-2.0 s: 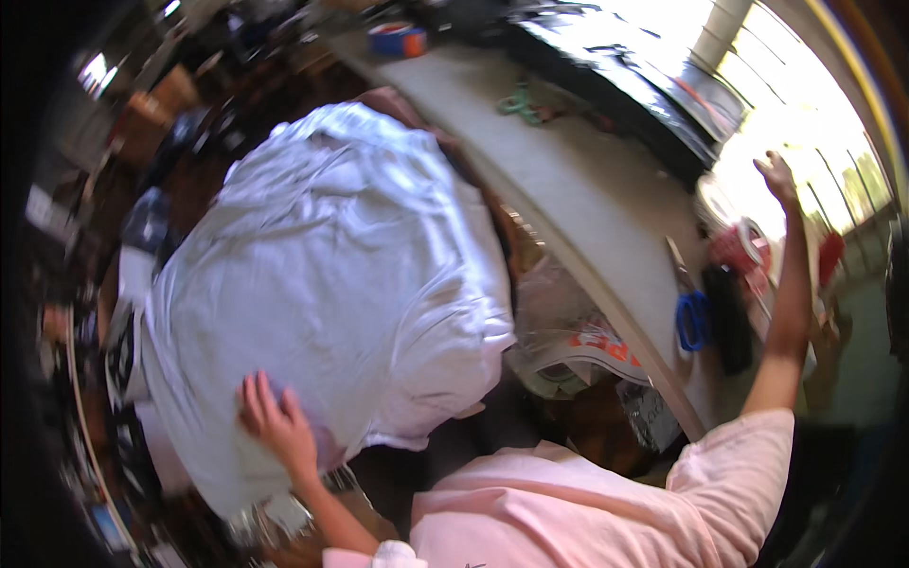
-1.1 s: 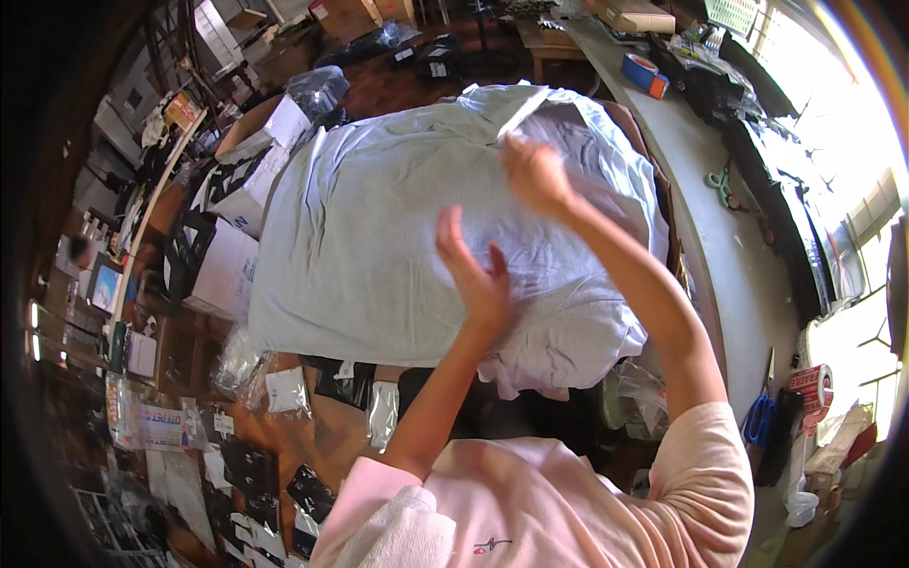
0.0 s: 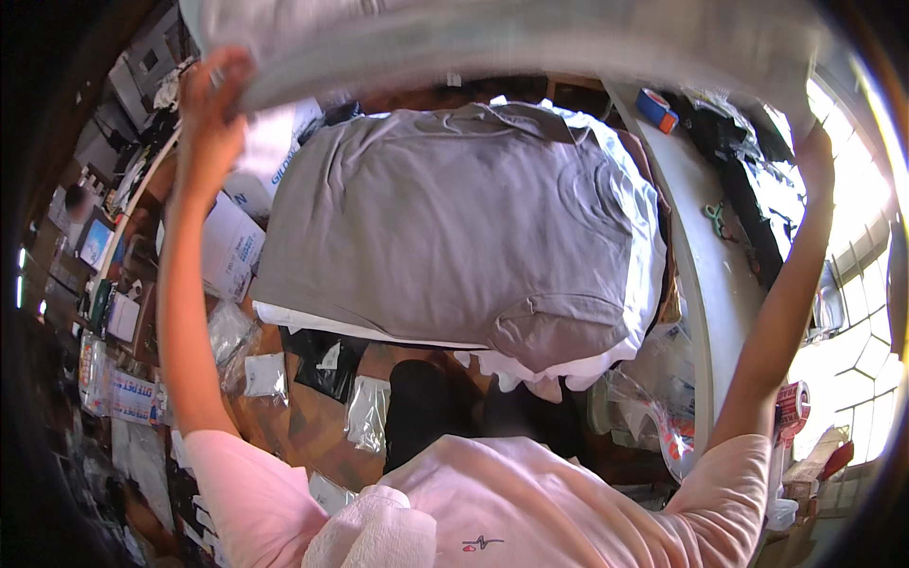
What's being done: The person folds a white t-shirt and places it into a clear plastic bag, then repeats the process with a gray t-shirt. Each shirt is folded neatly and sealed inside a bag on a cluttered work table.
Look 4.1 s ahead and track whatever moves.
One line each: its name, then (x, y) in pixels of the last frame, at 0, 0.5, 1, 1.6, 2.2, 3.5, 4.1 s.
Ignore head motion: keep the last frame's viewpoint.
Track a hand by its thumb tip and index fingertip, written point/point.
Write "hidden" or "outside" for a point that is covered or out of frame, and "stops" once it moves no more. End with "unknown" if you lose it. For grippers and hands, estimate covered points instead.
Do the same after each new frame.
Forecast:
light gray-white t-shirt: (497, 35) (475, 262) (478, 260) (494, 274) (466, 274) (464, 236) (477, 207)
left hand: (239, 106)/(253, 67) (399, 267)/(403, 253) (422, 233)/(423, 214) (411, 232)/(417, 213) (303, 222)/(296, 202) (262, 217)/(275, 223) (227, 154)/(244, 148)
right hand: (787, 114)/(789, 114) (646, 248)/(633, 246) (633, 233)/(627, 226) (676, 323)/(670, 313) (656, 236)/(656, 230) (617, 164)/(617, 171) (718, 111)/(711, 102)

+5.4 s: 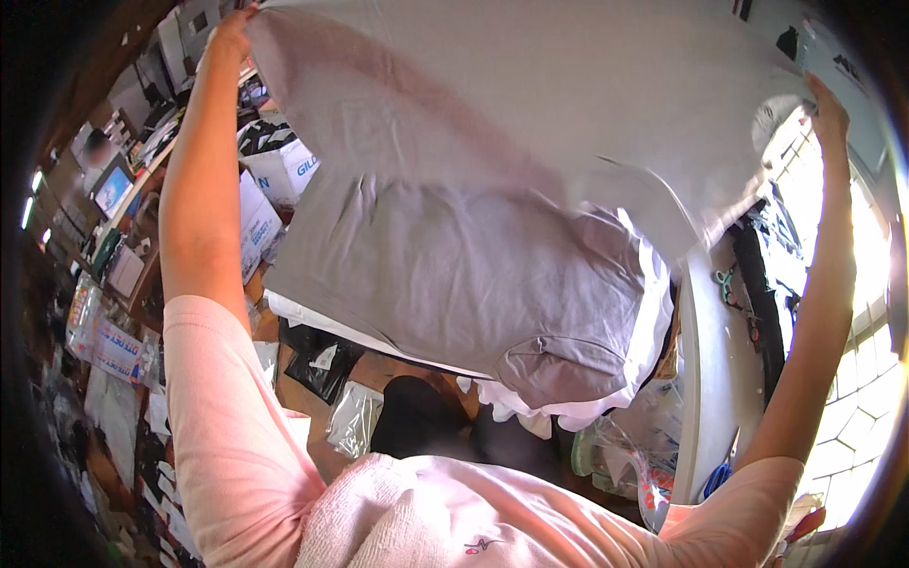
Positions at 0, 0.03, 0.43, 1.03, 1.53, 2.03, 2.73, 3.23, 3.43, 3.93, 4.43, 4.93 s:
light gray-white t-shirt: (525, 92) (521, 79) (495, 210) (477, 276) (479, 273) stops
left hand: (262, 0)/(261, 6) (248, 4)/(251, 10) (240, 201)/(243, 189) (323, 245)/(318, 231) (552, 266)/(550, 241) (533, 308)/(516, 290) (533, 302)/(534, 287) (549, 322)/(533, 283) (550, 321)/(534, 282) (548, 317)/(534, 284) (554, 332)/(544, 279) (539, 305)/(529, 271)
right hand: (808, 88)/(807, 67) (804, 87)/(803, 65) (737, 270)/(730, 266) (654, 308)/(655, 305) (615, 265)/(615, 261) (626, 299)/(625, 321) (597, 351)/(609, 338) (615, 340)/(621, 336) (614, 347)/(626, 338) (621, 346)/(623, 330) (624, 356)/(626, 342) (631, 285)/(635, 290)

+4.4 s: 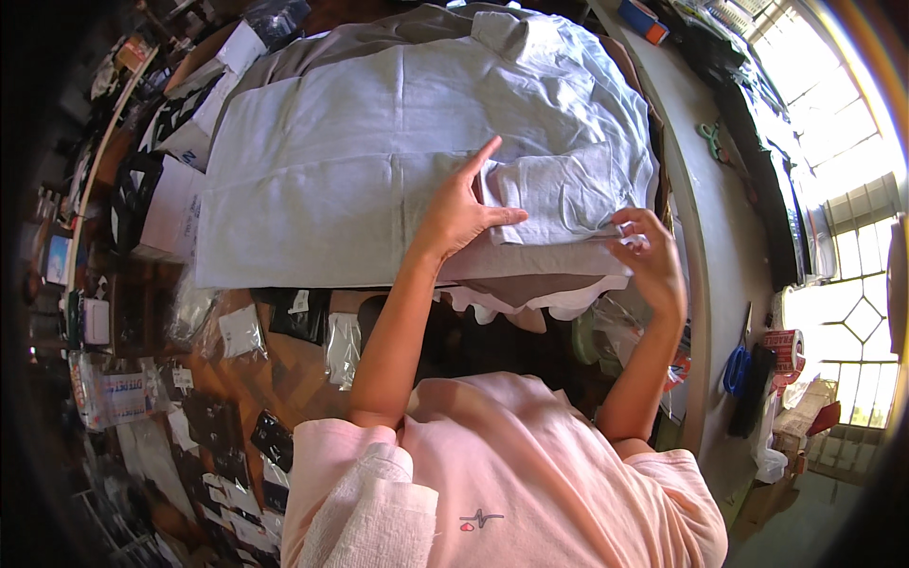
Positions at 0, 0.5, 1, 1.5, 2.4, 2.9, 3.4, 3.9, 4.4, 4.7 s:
light gray-white t-shirt: (423, 156) (422, 155) (424, 159) (429, 160) (415, 166) (412, 171) (416, 205) (410, 204) (418, 204) (424, 206)
left hand: (527, 213)/(504, 150) (504, 182)/(484, 143) (527, 228)/(490, 152) (415, 141)/(403, 108) (236, 116)/(234, 111) (168, 173)/(166, 162) (191, 275)/(192, 255) (490, 180)/(464, 149) (510, 216)/(480, 175) (526, 252)/(513, 180)
right hand: (619, 232)/(619, 214) (615, 146)/(621, 151) (617, 165)/(632, 170) (563, 164)/(584, 132) (551, 61)/(575, 61) (657, 117)/(661, 124) (643, 232)/(641, 233) (636, 207)/(634, 210) (630, 226)/(639, 222) (631, 204)/(633, 215)

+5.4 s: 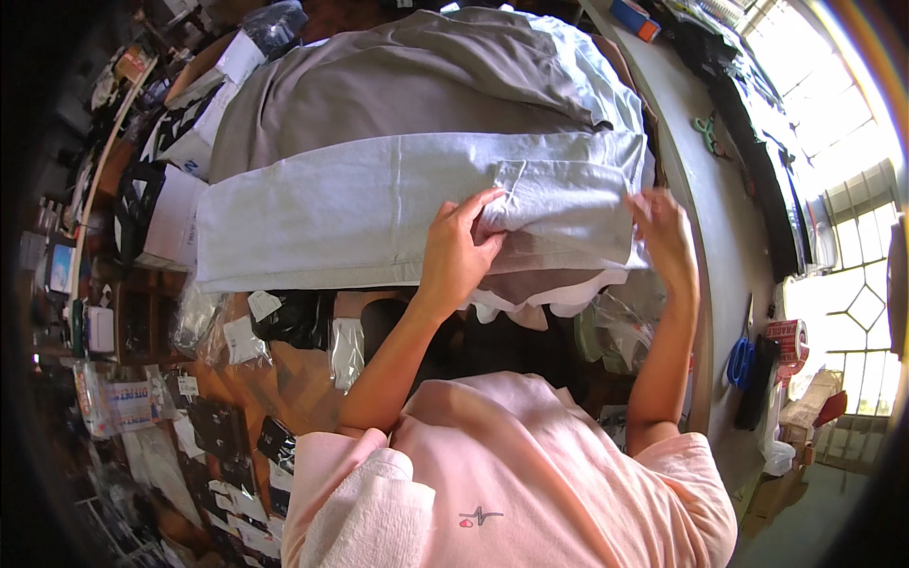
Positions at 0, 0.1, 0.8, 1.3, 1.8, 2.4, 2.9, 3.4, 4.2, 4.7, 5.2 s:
light gray-white t-shirt: (415, 206) (415, 205) (419, 205) (426, 203) (423, 204) (425, 205) (421, 205) (416, 206) (370, 207) (362, 212) (371, 214)
left hand: (495, 235)/(506, 189) (498, 234)/(500, 190) (512, 223)/(479, 189) (508, 259)/(528, 231) (489, 191)/(484, 197) (508, 243)/(501, 175) (496, 192)/(480, 174) (502, 175)/(490, 146) (209, 213)/(215, 218) (210, 197)/(206, 188) (219, 206)/(213, 208)
right hand: (630, 201)/(642, 194) (621, 242)/(629, 225) (633, 218)/(636, 219) (657, 242)/(631, 235) (614, 219)/(620, 219) (635, 228)/(636, 225) (593, 163)/(608, 174) (556, 156)/(575, 133) (584, 157)/(599, 130) stops

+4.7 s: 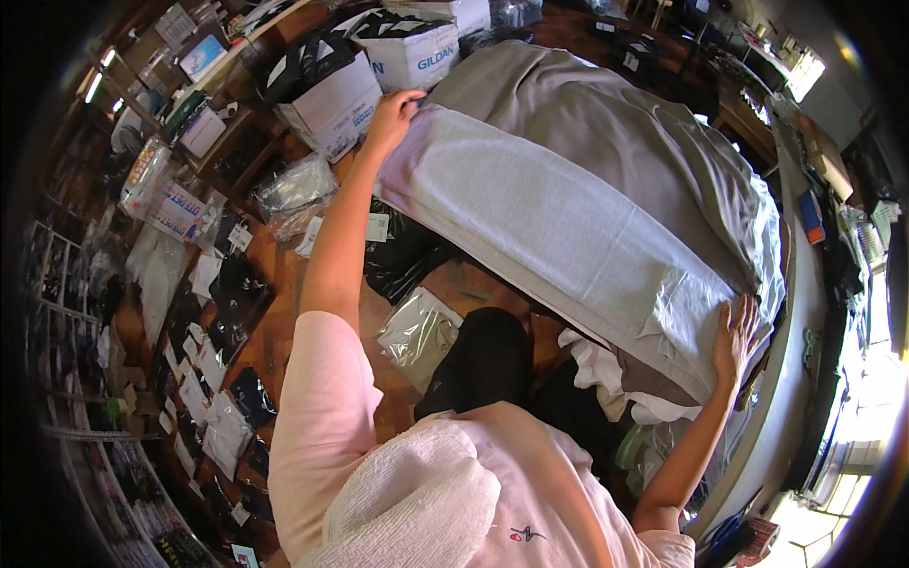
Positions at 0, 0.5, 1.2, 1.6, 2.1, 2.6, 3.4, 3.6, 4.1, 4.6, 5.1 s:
light gray-white t-shirt: (554, 231) (557, 237) (617, 266) (621, 276) (618, 277) (621, 269) (680, 318) (675, 319) (676, 321) (758, 248) (676, 295)
left hand: (418, 110)/(420, 99) (420, 124)/(406, 119) (510, 179)/(515, 148) (531, 164)/(533, 142) (541, 157)/(524, 140) (540, 163)/(526, 153) (674, 269)/(660, 215) (689, 241)/(673, 232) (674, 247)/(669, 228) (704, 188)/(731, 175) (603, 300)/(619, 302)
right hand: (728, 308)/(748, 297) (726, 308)/(746, 298) (525, 242)/(549, 214) (611, 243)/(632, 238) (617, 261)/(638, 240) (586, 245)/(614, 223) (740, 358)/(733, 354) (736, 356)/(729, 366) (740, 316)/(752, 294) (797, 347)/(813, 335) (706, 396)/(714, 387)

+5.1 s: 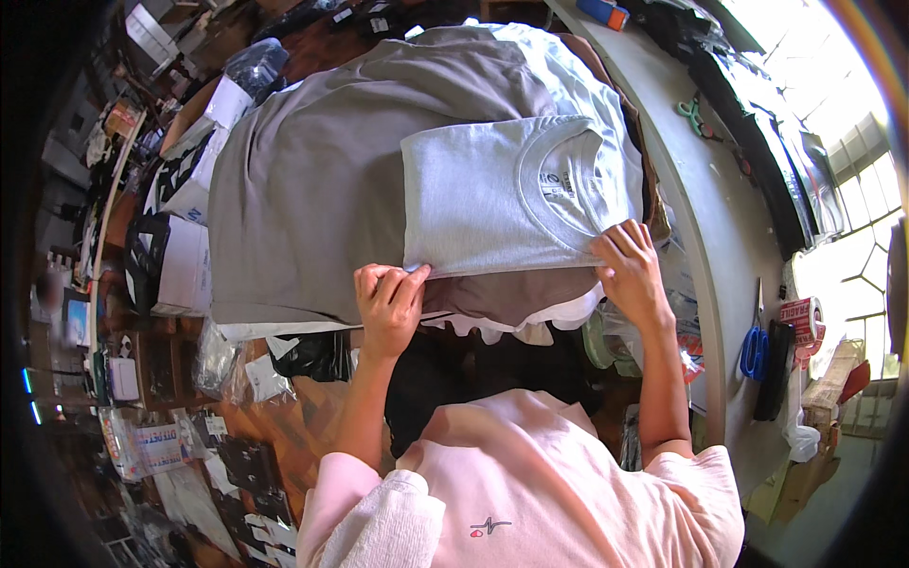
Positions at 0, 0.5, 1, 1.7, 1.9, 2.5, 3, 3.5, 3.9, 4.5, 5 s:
light gray-white t-shirt: (504, 199) (505, 196) (506, 201) (495, 209) (485, 212) (466, 214) (473, 212) (495, 209) (496, 226) stops
clear plastic bag: hidden hidden hidden hidden hidden (817, 295) (817, 301) (836, 202) (471, 102) (368, 161) (373, 200)
left hand: (419, 277)/(426, 271) (457, 204)/(441, 166) (436, 191)/(427, 199) (415, 198)/(394, 160) (406, 201)/(389, 167) (383, 200)/(377, 175) (390, 199)/(383, 174) (404, 172)/(398, 149) (420, 150)/(376, 120) (354, 222)/(351, 206) (382, 161)/(361, 134)
right hand: (604, 263)/(602, 250) (577, 182)/(587, 152) (598, 203)/(611, 212) (851, 286)/(858, 295) (824, 300)/(833, 315) (809, 294)/(822, 303) (832, 304)/(827, 306) (834, 226)/(831, 208) (467, 148)/(436, 120) (399, 168)/(378, 140) (590, 248)/(592, 243)

